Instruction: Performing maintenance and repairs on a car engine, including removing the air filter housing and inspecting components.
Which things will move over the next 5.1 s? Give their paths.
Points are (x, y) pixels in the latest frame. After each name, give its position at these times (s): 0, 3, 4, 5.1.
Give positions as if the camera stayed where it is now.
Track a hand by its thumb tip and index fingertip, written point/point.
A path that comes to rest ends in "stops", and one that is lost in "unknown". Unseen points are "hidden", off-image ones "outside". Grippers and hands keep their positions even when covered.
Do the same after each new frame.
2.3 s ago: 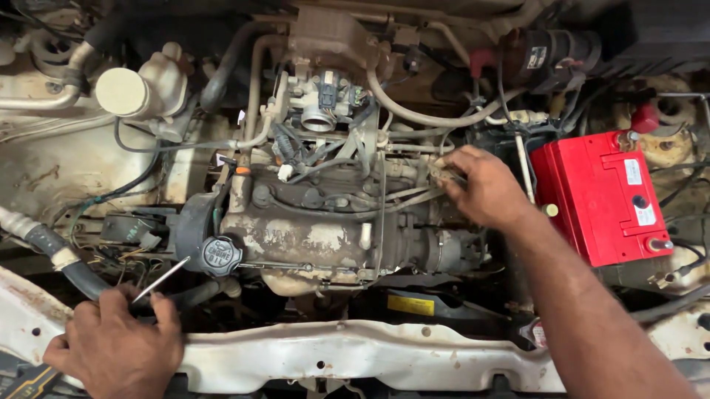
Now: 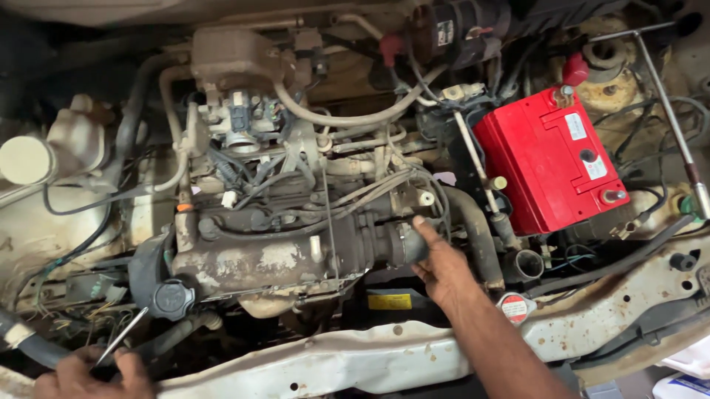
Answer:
long screwdriver with black and orange handle: (100, 361) (564, 271) (663, 251) (590, 259)
left hand: (117, 364)/(105, 379) (414, 236)/(407, 202) (426, 227)/(418, 212) unknown
right hand: (415, 224)/(415, 229) (531, 314)/(542, 298) (601, 284)/(606, 283) (536, 278)/(551, 271)

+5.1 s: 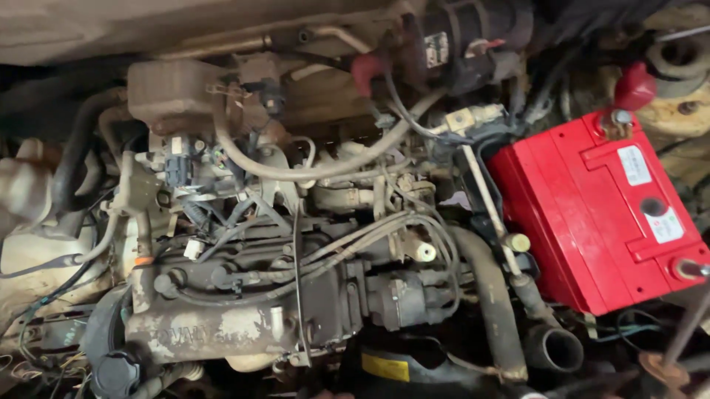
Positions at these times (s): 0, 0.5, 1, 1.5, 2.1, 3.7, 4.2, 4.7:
long screwdriver with black and orange handle: (674, 349) (645, 314) (662, 329) (639, 328) (617, 329) (489, 342) (472, 366) (452, 393)
right hand: (590, 363)/(612, 354) (603, 387)/(639, 373) outside/(658, 385) outside/(648, 382) outside/(649, 382) outside/(514, 381) unknown

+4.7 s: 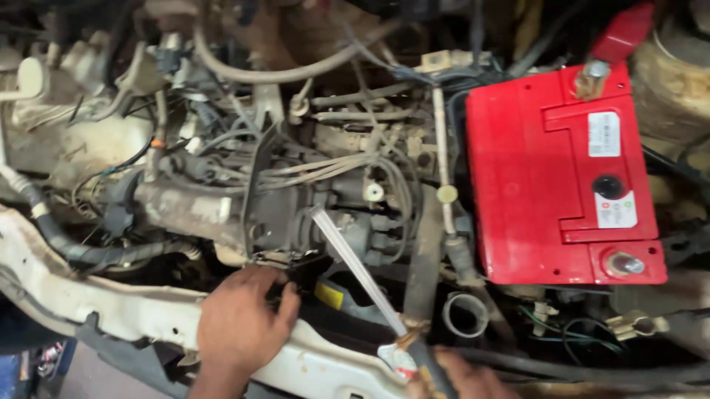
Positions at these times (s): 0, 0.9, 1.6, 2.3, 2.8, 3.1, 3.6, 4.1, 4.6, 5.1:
long screwdriver with black and orange handle: (394, 320) (550, 278) (322, 253) (85, 228) (97, 225) stops
grey spark plug wire with black boot: (238, 191) (238, 191) (238, 191) (277, 173) (297, 174) (281, 151) (262, 152) (255, 171) (183, 162) (134, 150)
left hand: (290, 286)/(279, 281) (340, 319)/(325, 257) (256, 322)/(289, 306) (88, 197)/(94, 196) (101, 181)/(102, 174) (113, 179)/(101, 169) (102, 180)/(105, 171) (112, 172)/(99, 170) (102, 178)/(101, 170) (107, 181)/(102, 172)
right hand: (433, 395)/(442, 360) (546, 347)/(576, 328) unknown

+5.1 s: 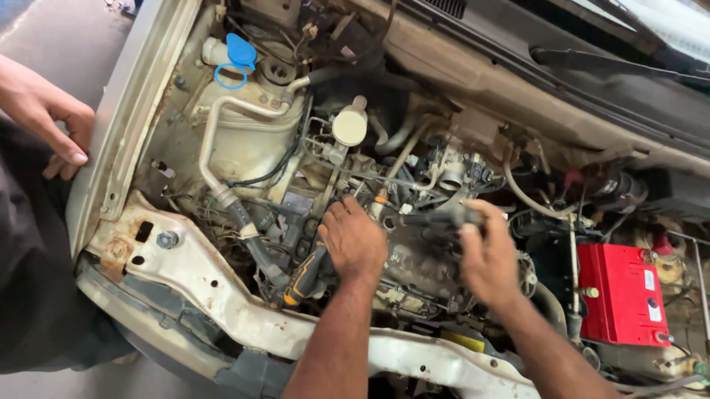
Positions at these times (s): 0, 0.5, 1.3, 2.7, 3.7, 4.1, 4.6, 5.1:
grey spark plug wire with black boot: (466, 224) (482, 280) (441, 277) stops
left hand: (362, 218)/(351, 207) (366, 221)/(353, 191) (376, 223)/(352, 200) (370, 217)/(347, 201) (369, 215)/(349, 204) (370, 215)/(346, 200) (368, 214)/(349, 204) (370, 215)/(349, 198)
right hand: (464, 231)/(465, 209) (484, 294)/(484, 273) (438, 242)/(436, 219) (453, 239)/(455, 236) (435, 237)/(433, 226) (444, 235)/(431, 228) (437, 236)/(435, 231) (450, 242)/(448, 232)

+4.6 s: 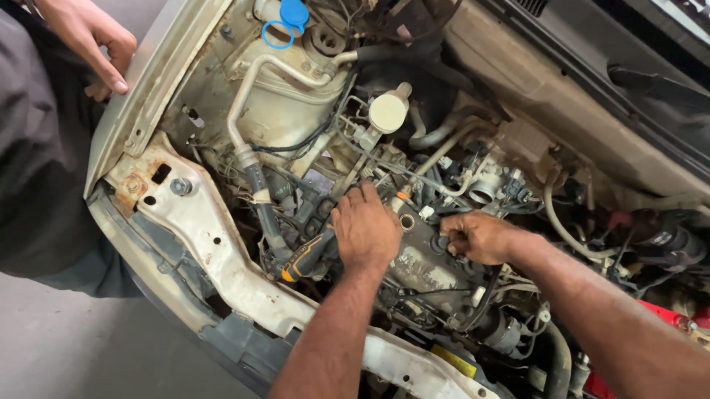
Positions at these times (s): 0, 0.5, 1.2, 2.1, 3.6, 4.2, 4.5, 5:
long screwdriver with black and orange handle: (328, 233) (330, 232) (338, 244) (570, 385) outside outside outside outside
left hand: (386, 208)/(369, 194) (387, 210)/(371, 187) (396, 225)/(395, 208) (471, 265)/(481, 251) (445, 261)/(456, 252) (435, 285)/(448, 261) (434, 287)/(449, 257) (441, 291)/(450, 256)
right hand: (451, 250)/(451, 244) (464, 260)/(464, 249) (582, 332)/(575, 329) (545, 380)/(526, 388) outside outside outside outside

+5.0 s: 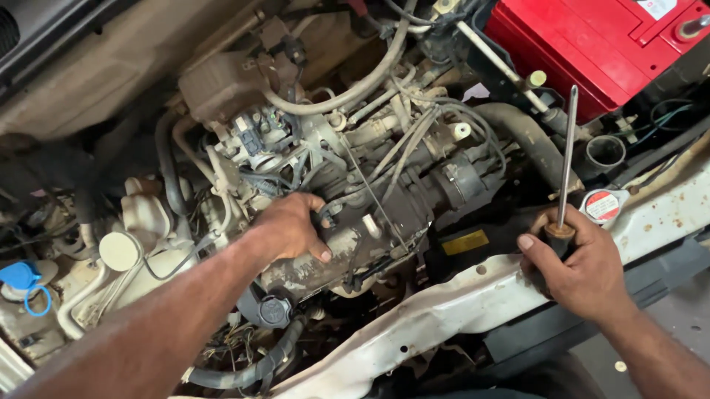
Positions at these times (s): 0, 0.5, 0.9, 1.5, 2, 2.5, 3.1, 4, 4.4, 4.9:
long screwdriver with black and orange handle: (562, 214) (559, 215) (564, 210) (563, 214) (564, 215) (560, 214) (540, 211) (343, 281) stops
left hand: (327, 261)/(319, 207) (324, 263)/(320, 229) (328, 263)/(324, 222) (324, 260)/(320, 226) (328, 247)/(319, 208) (331, 246)/(317, 211) (329, 250)/(315, 214) (288, 224)/(301, 212) (287, 225)/(298, 210) (287, 231)/(299, 213)
right hand: (524, 240)/(533, 240) (524, 240)/(533, 237) (528, 239)/(536, 238) (526, 239)/(535, 237) (526, 239)/(535, 238) (524, 242)/(533, 242) (523, 235)/(522, 246) (366, 328)/(349, 277) (355, 323)/(347, 276) (368, 322)/(353, 278)

